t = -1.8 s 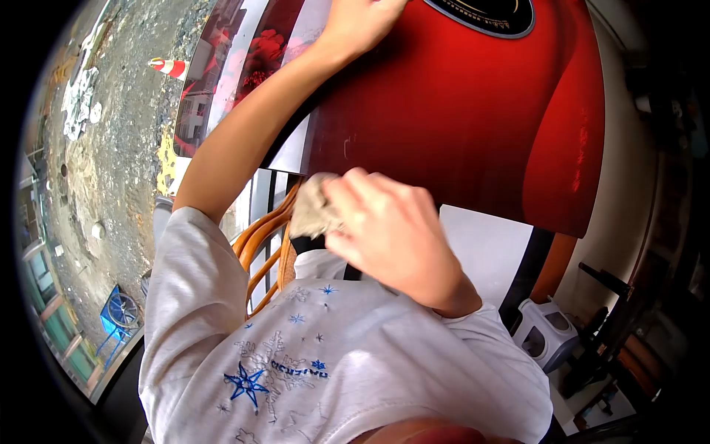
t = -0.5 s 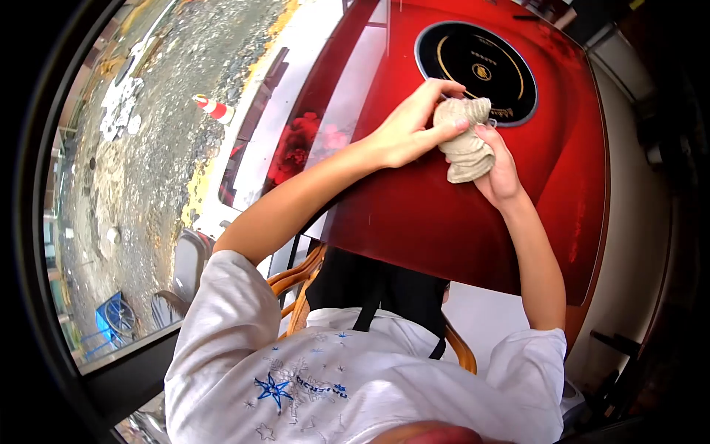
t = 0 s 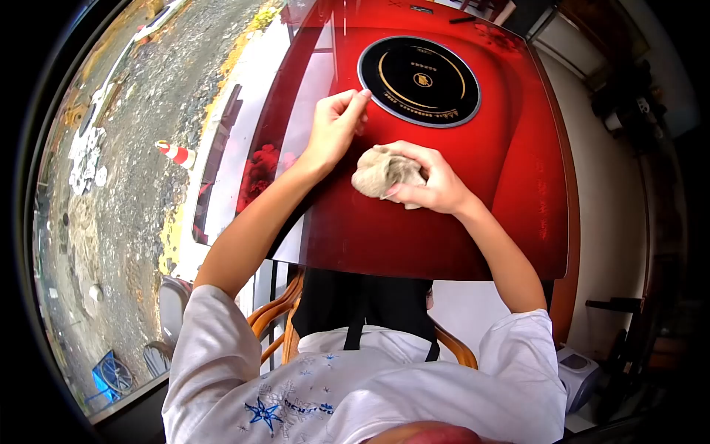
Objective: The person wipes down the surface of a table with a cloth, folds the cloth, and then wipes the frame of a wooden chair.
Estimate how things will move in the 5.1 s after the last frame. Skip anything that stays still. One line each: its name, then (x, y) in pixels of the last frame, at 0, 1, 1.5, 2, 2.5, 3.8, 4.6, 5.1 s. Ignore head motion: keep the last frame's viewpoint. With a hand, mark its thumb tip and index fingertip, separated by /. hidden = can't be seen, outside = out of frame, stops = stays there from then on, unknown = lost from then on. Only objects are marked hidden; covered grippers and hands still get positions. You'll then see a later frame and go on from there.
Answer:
beige cloth: (388, 174) (384, 196) (456, 115) (407, 157) (366, 97) (412, 150) (392, 136) (464, 104)
left hand: (368, 92)/(364, 118) (360, 94)/(367, 133) (363, 95)/(368, 135) (410, 193)/(430, 118) (353, 111)/(357, 83) (402, 164)/(419, 132) (382, 157)/(399, 115) (359, 116)/(351, 94)
right hand: (390, 191)/(375, 155) (392, 205)/(381, 166) (451, 127)/(466, 101) (400, 179)/(416, 126) (415, 147)/(444, 91) (435, 126)/(451, 95) (402, 166)/(413, 101) (462, 122)/(473, 92)

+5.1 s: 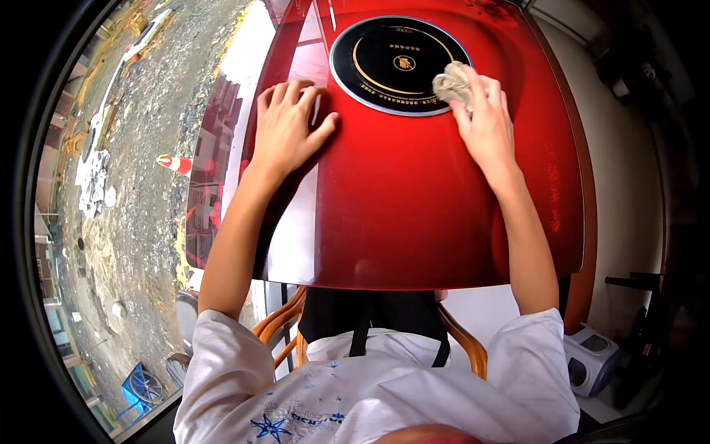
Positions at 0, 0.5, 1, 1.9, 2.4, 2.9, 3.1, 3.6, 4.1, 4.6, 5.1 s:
beige cloth: (454, 85) (352, 218) (451, 93) (362, 182) (434, 97) (355, 209) (447, 91) (355, 224) (483, 92) (380, 212) (389, 184)
left hand: (334, 116)/(323, 91) (330, 112)/(320, 91) (331, 114)/(319, 91) (302, 101)/(310, 87) (325, 106)/(318, 84) (319, 102)/(314, 83) (321, 105)/(317, 85) stops
right hand: (454, 107)/(462, 71) (375, 219)/(341, 195) (446, 111)/(455, 77) (382, 196)/(356, 160) (424, 121)/(432, 83) (378, 212)/(348, 175) (443, 110)/(455, 76) (382, 228)/(344, 193) (480, 108)/(499, 82) (391, 236)/(380, 187) (396, 201)/(394, 154)

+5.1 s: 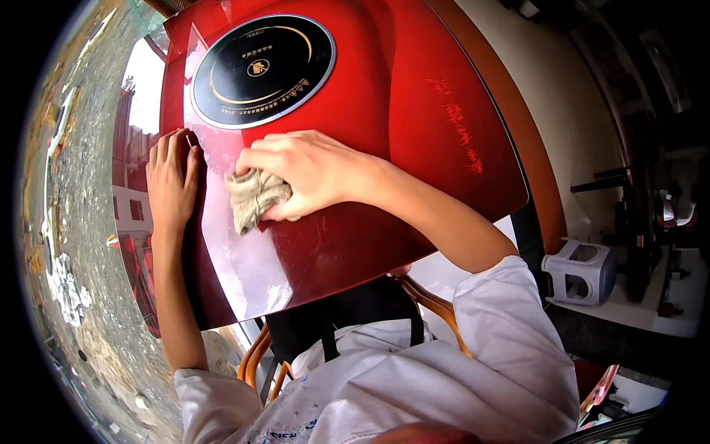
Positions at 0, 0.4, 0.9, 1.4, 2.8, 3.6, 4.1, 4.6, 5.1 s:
beige cloth: (256, 198) (383, 48) (373, 70) (324, 115) (259, 150) (248, 169) (250, 168) (246, 168) (236, 145)
left hand: (191, 148)/(184, 130) (192, 148)/(184, 129) (193, 148)/(183, 130) (194, 148)/(184, 129) (243, 179)/(221, 139) (227, 162)/(213, 154) (211, 157)/(211, 155) (225, 167)/(210, 151) (236, 164)/(208, 116)
right hand: (271, 210)/(248, 169) (380, 59)/(391, 36) (364, 79)/(371, 58) (324, 131)/(320, 109) (260, 125)/(239, 142) (237, 165)/(241, 151) (239, 158)/(247, 143) (244, 140)/(244, 135) (246, 164)/(250, 103)

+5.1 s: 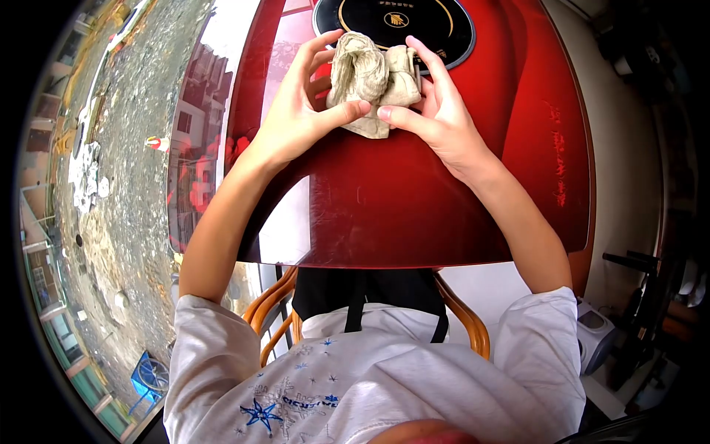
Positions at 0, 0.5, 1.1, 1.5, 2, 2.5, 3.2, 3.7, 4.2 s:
beige cloth: (373, 83) (370, 88) (379, 96) (382, 88) (382, 87) (381, 83) (385, 82) (384, 87) (387, 111)
left hand: (371, 104)/(343, 39) (341, 85)/(346, 45) (345, 76)/(352, 42) (367, 112)/(360, 46) (371, 118)/(367, 67) (357, 120)/(372, 70) (345, 91)/(357, 52) (338, 83)/(357, 53) (346, 78)/(348, 40)
right hand: (383, 109)/(398, 48) (401, 104)/(403, 44) (415, 75)/(395, 61) (405, 81)/(393, 62) (408, 91)/(393, 65) (409, 93)/(385, 72) (415, 79)/(400, 49) (418, 81)/(393, 59) (392, 112)/(375, 82)

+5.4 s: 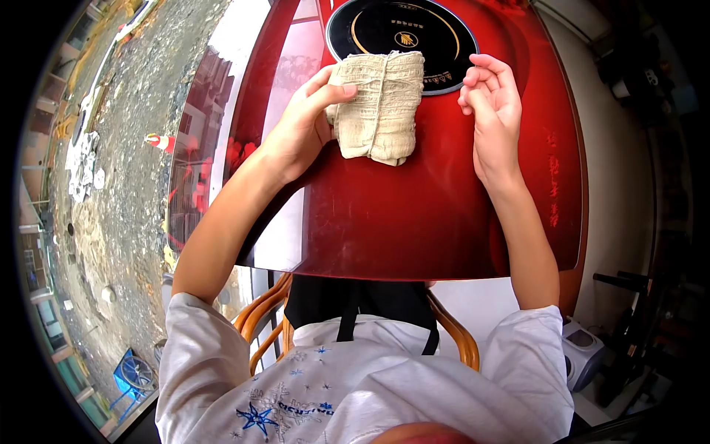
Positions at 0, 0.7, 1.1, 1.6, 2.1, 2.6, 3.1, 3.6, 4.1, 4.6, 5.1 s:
beige cloth: (376, 107) (390, 123) (504, 66) (385, 123) (419, 107) (364, 173) (388, 165) (430, 118) (353, 233) (367, 156) (347, 275)
left hand: (357, 85)/(366, 71) (381, 131)/(382, 80) (297, 58)/(314, 45) (291, 61)/(313, 57) (280, 64)/(308, 56) (269, 63)/(304, 57) (277, 61)/(307, 63) (274, 60)/(304, 63) (281, 61)/(313, 65) (280, 59)/(312, 65) (290, 59)/(322, 65)
right hand: (464, 89)/(468, 60) (397, 136)/(399, 76) (485, 65)/(489, 41) (393, 137)/(388, 97) (406, 121)/(430, 91) (371, 179)/(376, 142) (389, 172)/(405, 147) (420, 117)/(441, 106) (358, 241)/(367, 210) (368, 166)/(381, 141) (367, 287)/(351, 264)

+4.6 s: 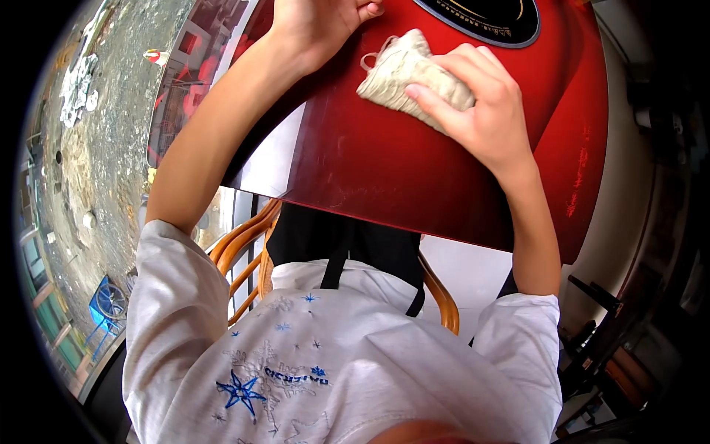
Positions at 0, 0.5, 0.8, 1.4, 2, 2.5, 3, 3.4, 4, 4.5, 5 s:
beige cloth: (414, 85) (361, 223) (434, 268) (474, 53) (474, 45) (497, 60) (501, 45) (569, 51) (602, 176) (521, 330) (473, 406)
left hand: outside outside outside outside (458, 37)/(464, 5) (429, 29)/(467, 22) (479, 114)/(500, 39) (474, 76)/(484, 14) (452, 75)/(477, 49) (441, 81)/(468, 67) (413, 103)/(410, 95)
right hand: (413, 97)/(434, 73) (383, 242)/(369, 210) (453, 274)/(433, 248) (513, 63)/(450, 43) (495, 56)/(490, 14) (566, 70)/(514, 14) (517, 44)/(500, 26) (557, 60)/(585, 41) (604, 195)/(602, 164) (525, 338)/(525, 321) (468, 416)/(485, 401)

